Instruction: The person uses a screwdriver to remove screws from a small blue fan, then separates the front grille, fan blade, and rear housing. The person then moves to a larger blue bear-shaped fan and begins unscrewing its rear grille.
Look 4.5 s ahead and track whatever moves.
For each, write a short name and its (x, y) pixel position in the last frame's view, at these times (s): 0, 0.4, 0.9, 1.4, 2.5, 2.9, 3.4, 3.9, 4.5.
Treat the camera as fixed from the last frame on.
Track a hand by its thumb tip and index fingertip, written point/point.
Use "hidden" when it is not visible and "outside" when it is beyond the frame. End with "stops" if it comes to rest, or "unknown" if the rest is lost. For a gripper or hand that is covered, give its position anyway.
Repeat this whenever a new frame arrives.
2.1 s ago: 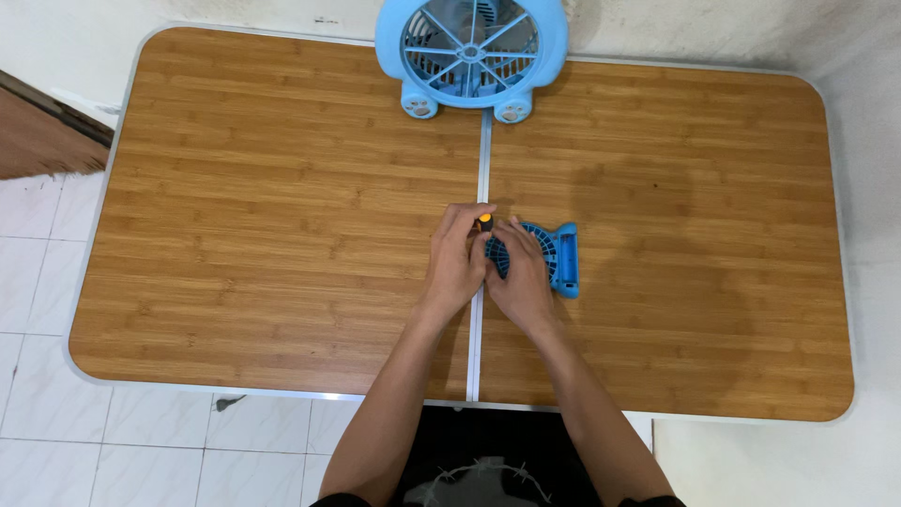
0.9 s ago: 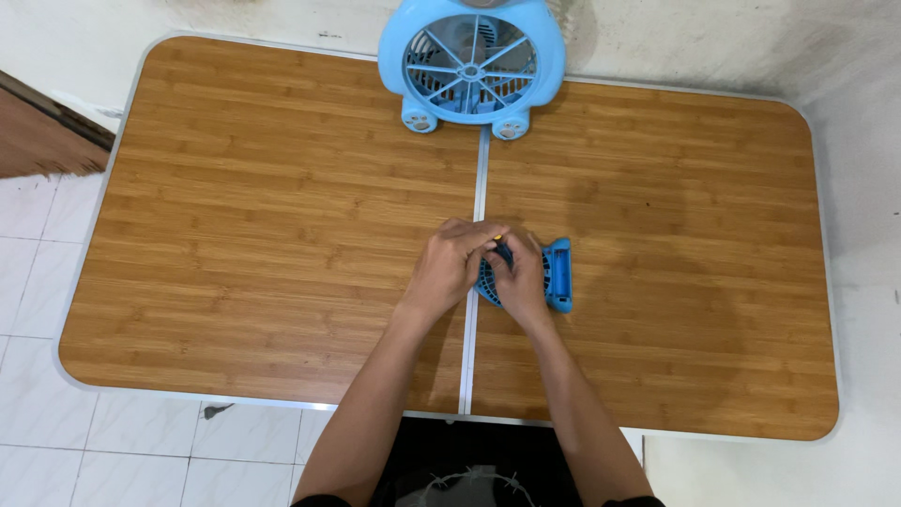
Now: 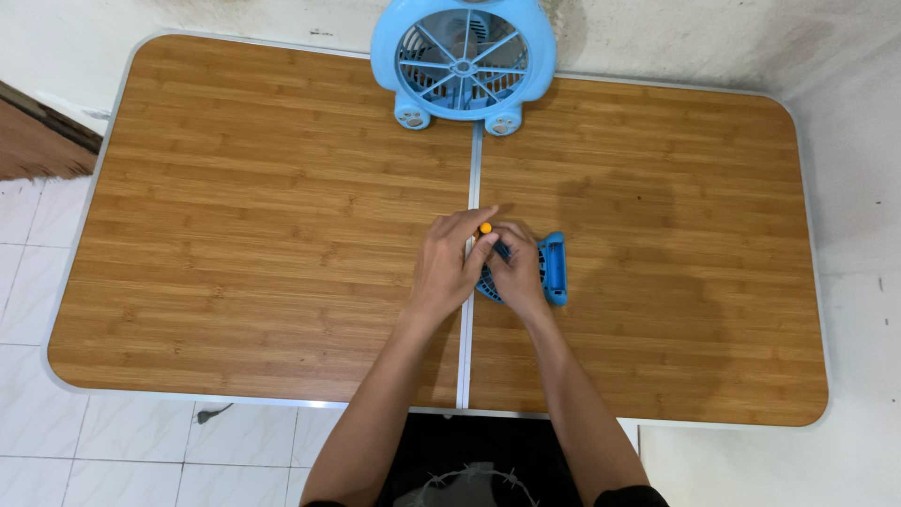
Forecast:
left hand: (492, 238)/(493, 208) (487, 244)/(495, 225) (502, 232)/(479, 221) (500, 238)/(486, 223) (500, 242)/(494, 207) (488, 237)/(492, 216) (492, 238)/(487, 198) (494, 242)/(483, 224) (481, 243)/(480, 217)

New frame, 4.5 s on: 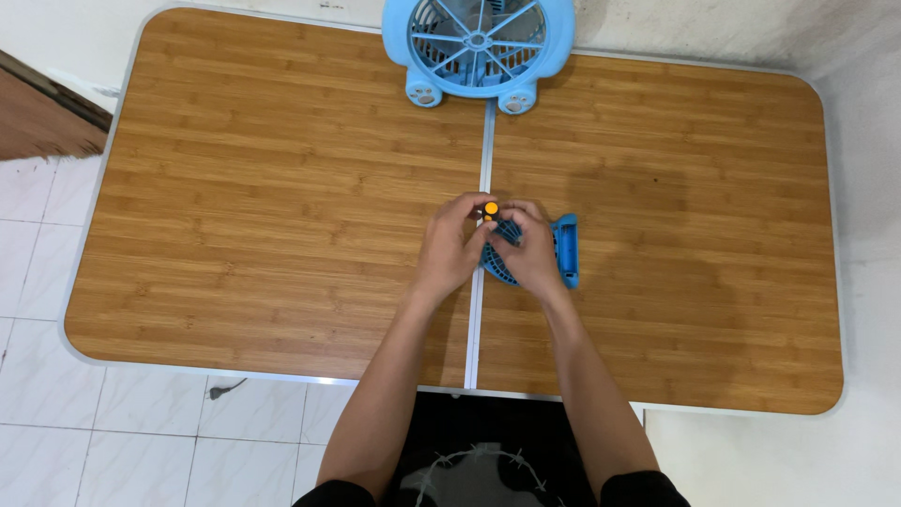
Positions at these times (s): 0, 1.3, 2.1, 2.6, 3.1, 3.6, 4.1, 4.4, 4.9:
black and orange screwdriver: (490, 214) (434, 207) (587, 227) (578, 242) (576, 244) (568, 229) (577, 222) (580, 218) (600, 222)
left hand: (492, 225)/(491, 198) (430, 204)/(417, 194) (590, 222)/(583, 208) (582, 237)/(578, 222) (580, 237)/(576, 225) (570, 220)/(568, 210) (576, 227)/(583, 201) (580, 226)/(587, 200) (593, 226)/(612, 204)
right hand: (489, 235)/(495, 217) (516, 214)/(516, 210) (632, 257)/(634, 250) (648, 260)/(664, 251) (647, 264)/(664, 255) (608, 234)/(612, 213) (553, 259)/(576, 228) stops

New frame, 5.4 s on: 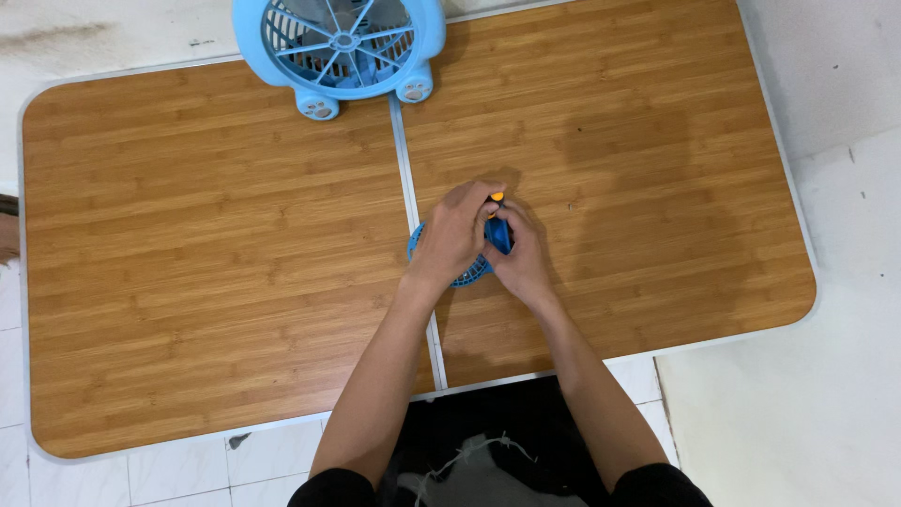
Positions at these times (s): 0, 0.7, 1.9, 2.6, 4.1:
black and orange screwdriver: (497, 201) (493, 200) (482, 202) (481, 200) (477, 210)
left hand: (492, 204)/(501, 185) (489, 203)/(491, 189) (479, 207)/(485, 184) (483, 209)/(490, 180) (493, 215)/(478, 200)
right hand: (472, 241)/(484, 213) (476, 238)/(486, 207) (485, 215)/(482, 201) (484, 213)/(479, 204) (483, 224)/(481, 204)

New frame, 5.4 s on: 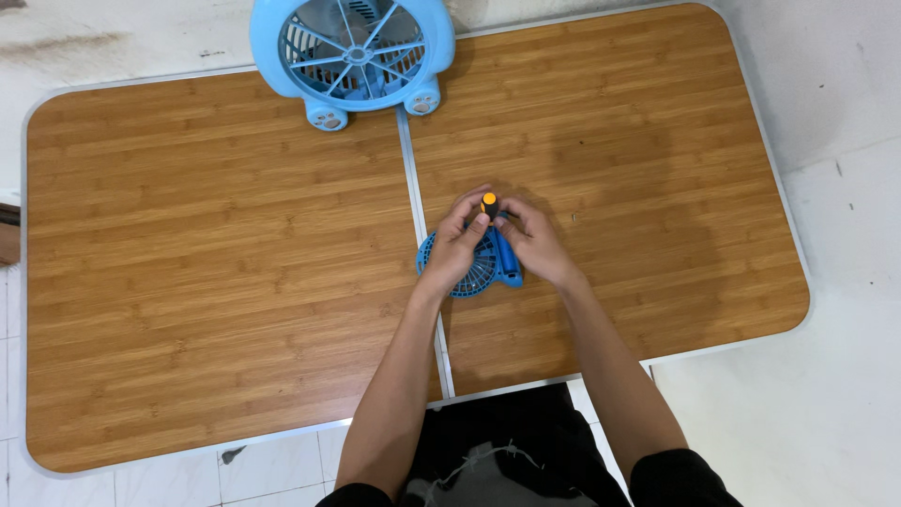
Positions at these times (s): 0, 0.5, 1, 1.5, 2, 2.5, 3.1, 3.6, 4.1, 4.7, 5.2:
black and orange screwdriver: (490, 207) (495, 207) (491, 216) (491, 212) (492, 211) (482, 212) (471, 209) (450, 204) stops
left hand: (488, 214)/(495, 195) (491, 217)/(493, 189) (501, 225)/(492, 204) (495, 220)/(494, 198) (486, 219)/(488, 190) (489, 222)/(485, 197) (473, 215)/(472, 194) (449, 207)/(448, 187) (452, 206)/(450, 186) (455, 206)/(453, 188) (460, 209)/(456, 190)

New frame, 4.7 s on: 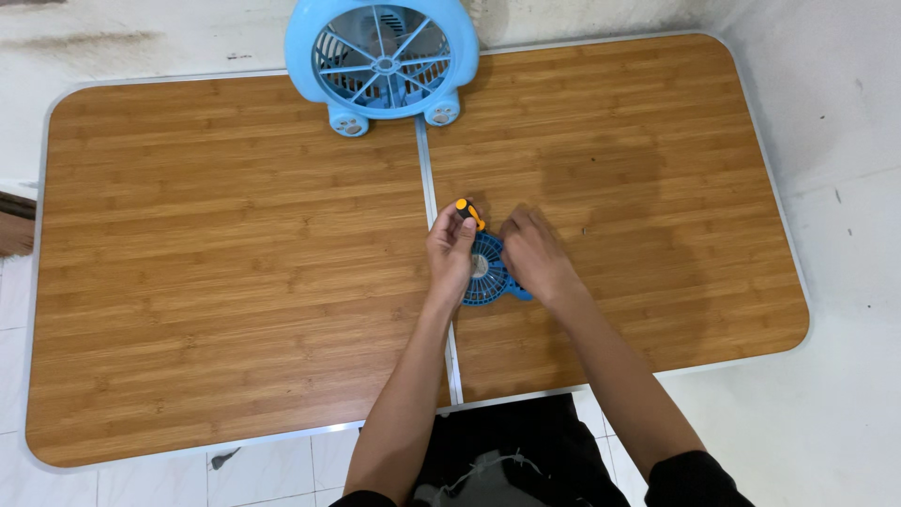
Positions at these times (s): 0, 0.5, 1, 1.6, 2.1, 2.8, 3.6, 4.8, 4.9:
black and orange screwdriver: (470, 214) (472, 214) (472, 213) (510, 205) (577, 225) (490, 214) (411, 245) (447, 217) (453, 212)
left hand: (474, 217)/(472, 199) (478, 220)/(474, 202) (478, 221)/(474, 204) (514, 215)/(509, 197) (580, 234)/(575, 213) (499, 225)/(489, 206) (421, 251)/(410, 238) (451, 227)/(442, 196) (456, 225)/(451, 189)
right hand: (510, 248)/(506, 235) (510, 245)/(505, 233) (509, 245)/(509, 234) (563, 236)/(564, 233) (597, 231)/(597, 225) (544, 241)/(547, 219) (463, 291)/(472, 239) (461, 262)/(474, 230) (461, 263)/(475, 231)

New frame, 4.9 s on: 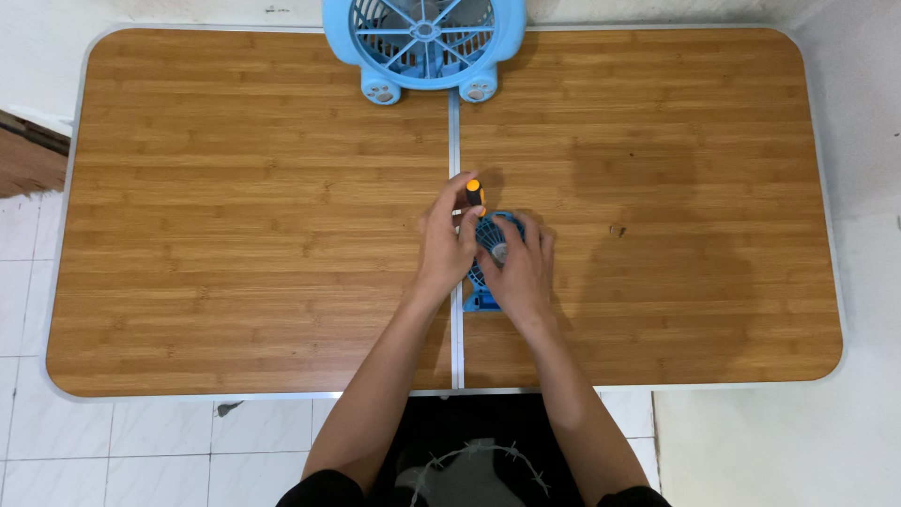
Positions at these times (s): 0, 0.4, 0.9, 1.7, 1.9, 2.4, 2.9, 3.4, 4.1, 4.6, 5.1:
black and orange screwdriver: (476, 197) (486, 195) (488, 196) (495, 203) (492, 199) (495, 203) (496, 201) (488, 196) (491, 196) (485, 208) (493, 200)
left hand: (477, 211)/(475, 173) (484, 205)/(489, 172) (484, 207)/(492, 174) (489, 204)/(506, 181) (505, 206)/(493, 178) (509, 208)/(495, 185) (481, 202)/(509, 181) (503, 201)/(478, 194) (492, 199)/(498, 182) (506, 202)/(473, 202) (493, 203)/(500, 180)
right hand: (478, 251)/(496, 220) (480, 254)/(496, 219) (480, 253)/(496, 218) (478, 253)/(497, 220) (478, 253)/(498, 220) (489, 221)/(504, 200) (493, 213)/(491, 202) (481, 218)/(491, 209) (492, 212)/(486, 202) (484, 223)/(487, 206) (488, 215)/(482, 202)

